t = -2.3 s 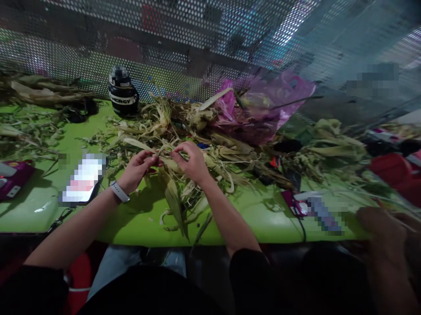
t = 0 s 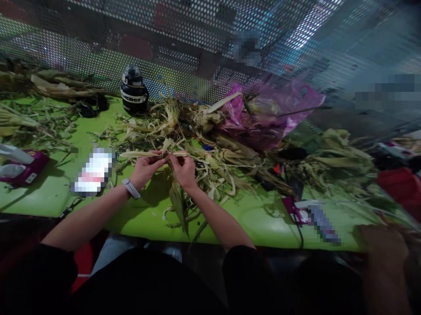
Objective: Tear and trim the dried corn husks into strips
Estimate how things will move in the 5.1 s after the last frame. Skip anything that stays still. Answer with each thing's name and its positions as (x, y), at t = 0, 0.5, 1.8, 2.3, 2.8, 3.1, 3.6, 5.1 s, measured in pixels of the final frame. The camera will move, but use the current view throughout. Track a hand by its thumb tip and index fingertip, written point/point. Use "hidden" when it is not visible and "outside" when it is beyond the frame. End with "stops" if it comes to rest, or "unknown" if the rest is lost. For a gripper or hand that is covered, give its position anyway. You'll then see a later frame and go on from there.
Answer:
bunch of dried corn husk strips: (167, 155) (158, 154) (171, 160) (172, 159) (168, 158) (170, 159) (163, 152) (168, 156)
left hand: (168, 161)/(163, 155) (156, 149)/(151, 146) (170, 165)/(170, 162) (170, 164)/(168, 158) (167, 161)/(167, 156) (168, 162)/(167, 158) (161, 152)/(158, 147) (164, 159)/(153, 154)
right hand: (172, 155)/(172, 157) (162, 165)/(161, 161) (174, 154)/(173, 152) (176, 151)/(175, 154) (176, 152)/(176, 155) (179, 153)/(179, 154) (167, 158)/(167, 157) (177, 154)/(178, 150)

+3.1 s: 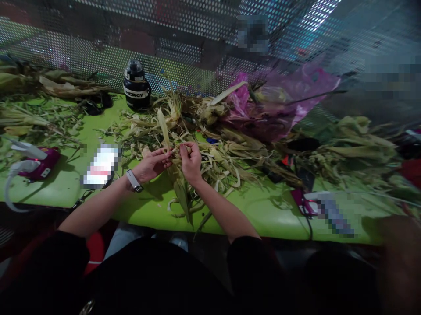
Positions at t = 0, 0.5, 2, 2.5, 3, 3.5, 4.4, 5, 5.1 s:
bunch of dried corn husk strips: (172, 151) (166, 145) (170, 149) (170, 152) (167, 153) (166, 152) (168, 152) (166, 147) (166, 146)
left hand: (171, 154)/(170, 150) (163, 145)/(161, 141) (166, 151)/(156, 148) (171, 160)/(161, 154) (170, 156)/(163, 155) (167, 150)/(163, 152) (169, 154)/(167, 149) (162, 145)/(158, 145) (161, 144)/(157, 144)
right hand: (181, 145)/(182, 146) (170, 151)/(171, 151) (179, 146)/(181, 142) (176, 146)/(172, 146) (170, 151)/(167, 151) (170, 155)/(169, 157) (171, 155)/(169, 146) (174, 148)/(178, 145) (172, 149)/(177, 147)

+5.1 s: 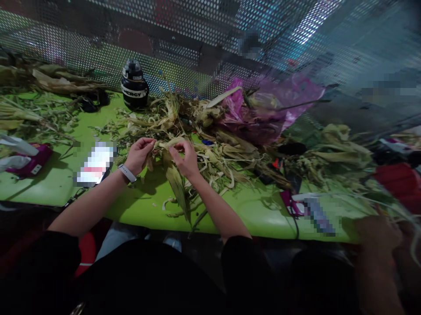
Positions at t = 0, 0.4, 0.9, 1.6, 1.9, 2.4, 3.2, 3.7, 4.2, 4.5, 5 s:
bunch of dried corn husk strips: (163, 146) (163, 152) (167, 149) (168, 155) (167, 156) (169, 154) (162, 147) (166, 158) (167, 161) (168, 154) (169, 155)
left hand: (158, 143)/(154, 144) (160, 146)/(158, 141) (148, 139)/(151, 136) (170, 161)/(170, 162) (171, 163)/(168, 165) (168, 156)/(166, 162) (163, 148)/(155, 152) (169, 163)/(165, 167) unknown
right hand: (169, 148)/(174, 147) (160, 155)/(162, 157) (167, 151)/(168, 153) (167, 151)/(171, 154) (168, 149)/(172, 153) (175, 143)/(180, 150) (169, 151)/(175, 158) (166, 149)/(166, 153) (163, 157)/(166, 156) (175, 147)/(180, 158) (177, 144)/(183, 153)

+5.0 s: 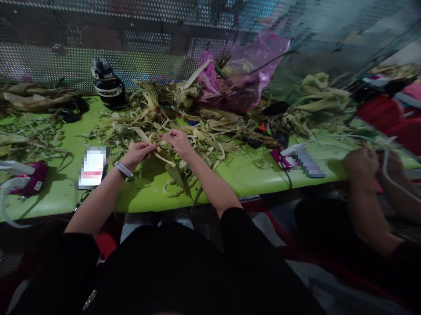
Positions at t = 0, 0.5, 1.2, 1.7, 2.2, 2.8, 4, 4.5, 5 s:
bunch of dried corn husk strips: (157, 144) (158, 143) (162, 141) (156, 138) (156, 141) (156, 140) (155, 134) (153, 137) (152, 139)
left hand: (158, 145)/(156, 152) (157, 144)/(156, 151) (164, 144)/(157, 154) (159, 135)/(153, 143) (159, 139)/(155, 143) (159, 138)/(154, 145) (156, 134)/(154, 140) stops
right hand: (160, 132)/(169, 139) (157, 136)/(165, 147) (160, 132)/(167, 146) (157, 136)/(160, 149) (154, 146)/(161, 152) (154, 145)/(158, 148) (169, 126)/(168, 126) (155, 144)/(157, 146) (155, 146)/(158, 148)

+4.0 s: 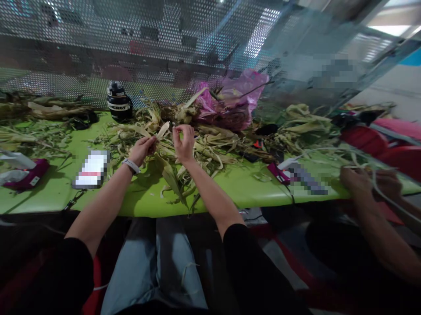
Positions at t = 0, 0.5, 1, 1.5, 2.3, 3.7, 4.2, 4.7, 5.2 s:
bunch of dried corn husk strips: (157, 139) (155, 142) (154, 144) (155, 142) (158, 141) (165, 148) (161, 144) (164, 144) (156, 142)
right hand: (170, 131)/(169, 133) (156, 149)/(158, 152) (156, 151)/(159, 153) (155, 148)/(158, 153) (158, 146)/(159, 149) (160, 144)/(160, 145) (164, 137)/(161, 142) (164, 138)/(164, 144) (156, 145)/(162, 153)

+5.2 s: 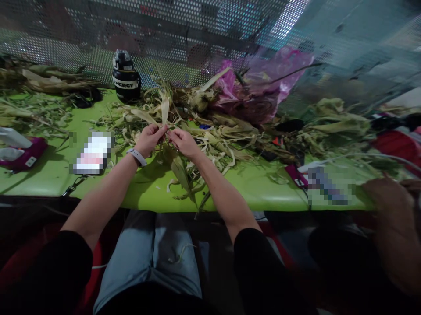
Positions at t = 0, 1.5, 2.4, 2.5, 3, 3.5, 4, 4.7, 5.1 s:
bunch of dried corn husk strips: (165, 128) (173, 131) (160, 124) (160, 124) (165, 125) (172, 127) (165, 122) (156, 118) (158, 120)
left hand: (170, 126)/(165, 136) (183, 143)/(176, 147) (162, 120)/(164, 121) (161, 120)/(162, 122) (168, 124)/(167, 127) (177, 136)/(172, 143) (166, 123)/(167, 124) (158, 120)/(156, 117) (161, 119)/(161, 118)
right hand: (166, 131)/(171, 141) (174, 127)/(170, 127) (161, 142)/(166, 147) (160, 143)/(166, 148) (175, 128)/(174, 132) (176, 127)/(171, 128) (180, 123)/(178, 125) (162, 139)/(165, 141) (164, 139)/(166, 139)

